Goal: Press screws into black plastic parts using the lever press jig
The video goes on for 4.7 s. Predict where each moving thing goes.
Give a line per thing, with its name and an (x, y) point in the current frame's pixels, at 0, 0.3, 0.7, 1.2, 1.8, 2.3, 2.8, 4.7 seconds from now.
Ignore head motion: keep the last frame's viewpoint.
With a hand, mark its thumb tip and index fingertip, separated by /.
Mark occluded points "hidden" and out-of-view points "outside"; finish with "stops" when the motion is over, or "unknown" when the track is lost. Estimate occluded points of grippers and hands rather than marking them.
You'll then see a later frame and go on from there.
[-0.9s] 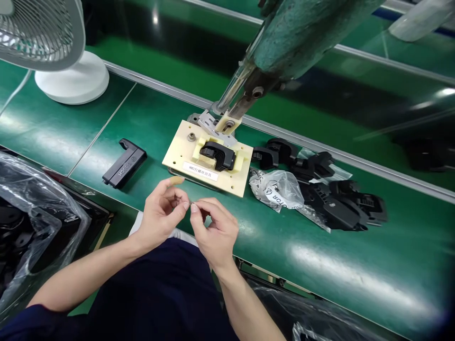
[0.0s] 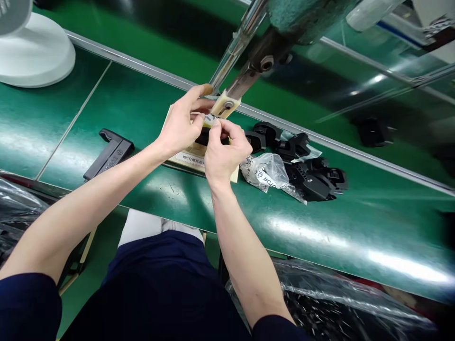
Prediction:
small metal screw: (210, 118) (211, 119) (216, 117) (218, 117) (220, 117) (222, 117) (222, 116) hidden
left hand: (203, 118)/(212, 93) (208, 119)/(214, 93) (220, 115)/(222, 83) (220, 115)/(228, 79) (222, 116)/(228, 77) (225, 117)/(223, 71) (228, 113)/(225, 74) (201, 127)/(192, 92)
right hand: (218, 122)/(210, 125) (220, 119)/(210, 123) (222, 117)/(213, 122) (224, 115)/(213, 123) stops

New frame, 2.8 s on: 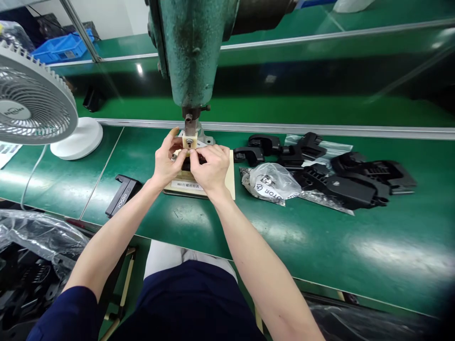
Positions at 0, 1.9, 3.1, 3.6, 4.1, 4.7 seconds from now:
black curved plastic bracket: (187, 164) (187, 164) (187, 164) (186, 165) (209, 244) (162, 265)
black rectangular plastic housing: (123, 195) (123, 195) (129, 188) (119, 236) (117, 260) (130, 277)
left hand: (188, 148)/(179, 125) (183, 159)/(170, 137) (131, 197)/(123, 185) (96, 228)/(129, 222) (97, 260)/(136, 241) (136, 265)/(135, 259)

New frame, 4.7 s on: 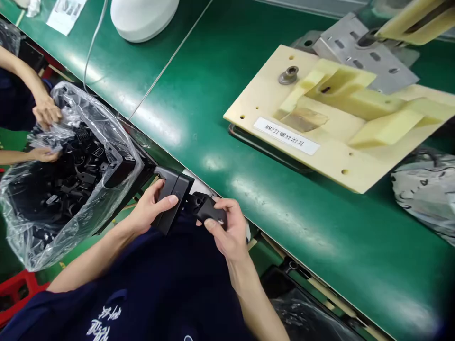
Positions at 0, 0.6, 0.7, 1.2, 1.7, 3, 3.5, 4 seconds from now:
black curved plastic bracket: (207, 208) (187, 228) (184, 231) (178, 224) (171, 224) (170, 200) (181, 178) (202, 191)
black rectangular plastic housing: (171, 199) (165, 228) (163, 228) (163, 227) (162, 221) (156, 209) (160, 194) (181, 211)
left hand: (182, 195)/(178, 186) (179, 217)/(172, 220) (176, 213)/(171, 221) (174, 208)/(176, 222) (170, 203)/(167, 214) (166, 201)/(161, 201) (156, 190)/(156, 191) (168, 183)/(172, 169)
right hand: (209, 219)/(214, 206) (181, 237)/(186, 241) (180, 239)/(185, 243) (191, 228)/(188, 234) (181, 228)/(179, 235) (168, 205)/(172, 198) (157, 218)/(158, 200) (179, 229)/(181, 213)

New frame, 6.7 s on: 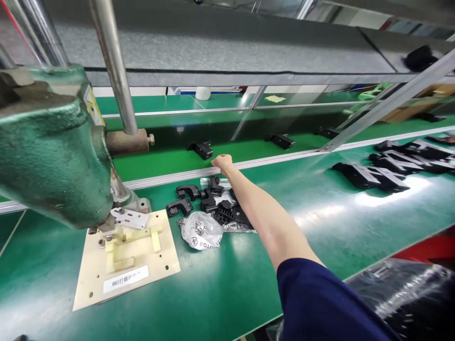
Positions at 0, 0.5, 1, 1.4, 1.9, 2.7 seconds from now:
right hand: (212, 152)/(214, 155) (224, 232)/(220, 233) (191, 288)/(190, 285) (180, 329)/(178, 317) outside/(146, 327) outside/(123, 326)

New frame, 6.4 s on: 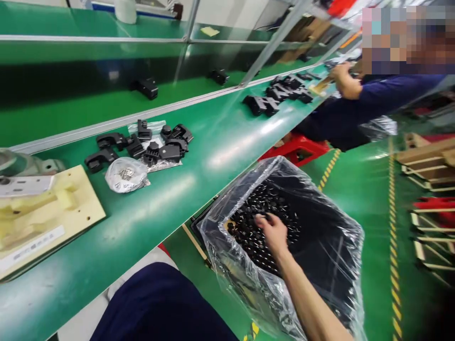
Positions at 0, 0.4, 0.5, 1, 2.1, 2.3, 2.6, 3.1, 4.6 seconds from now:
right hand: (256, 206)/(255, 211) (84, 291)/(79, 290) (47, 322)/(43, 319) outside unknown

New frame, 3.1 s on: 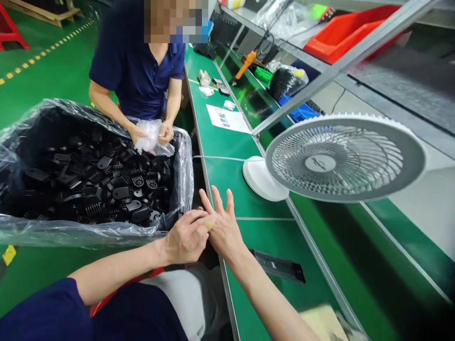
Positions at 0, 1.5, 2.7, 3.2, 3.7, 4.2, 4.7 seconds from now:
left hand: (204, 233)/(216, 215) (214, 248)/(225, 234) (236, 275)/(254, 263) (252, 315)/(273, 306) outside outside outside
right hand: (193, 214)/(195, 208) (207, 228)/(205, 220) (223, 241)/(221, 232) (226, 277)/(227, 256) (219, 311)/(223, 292) outside/(224, 323) outside

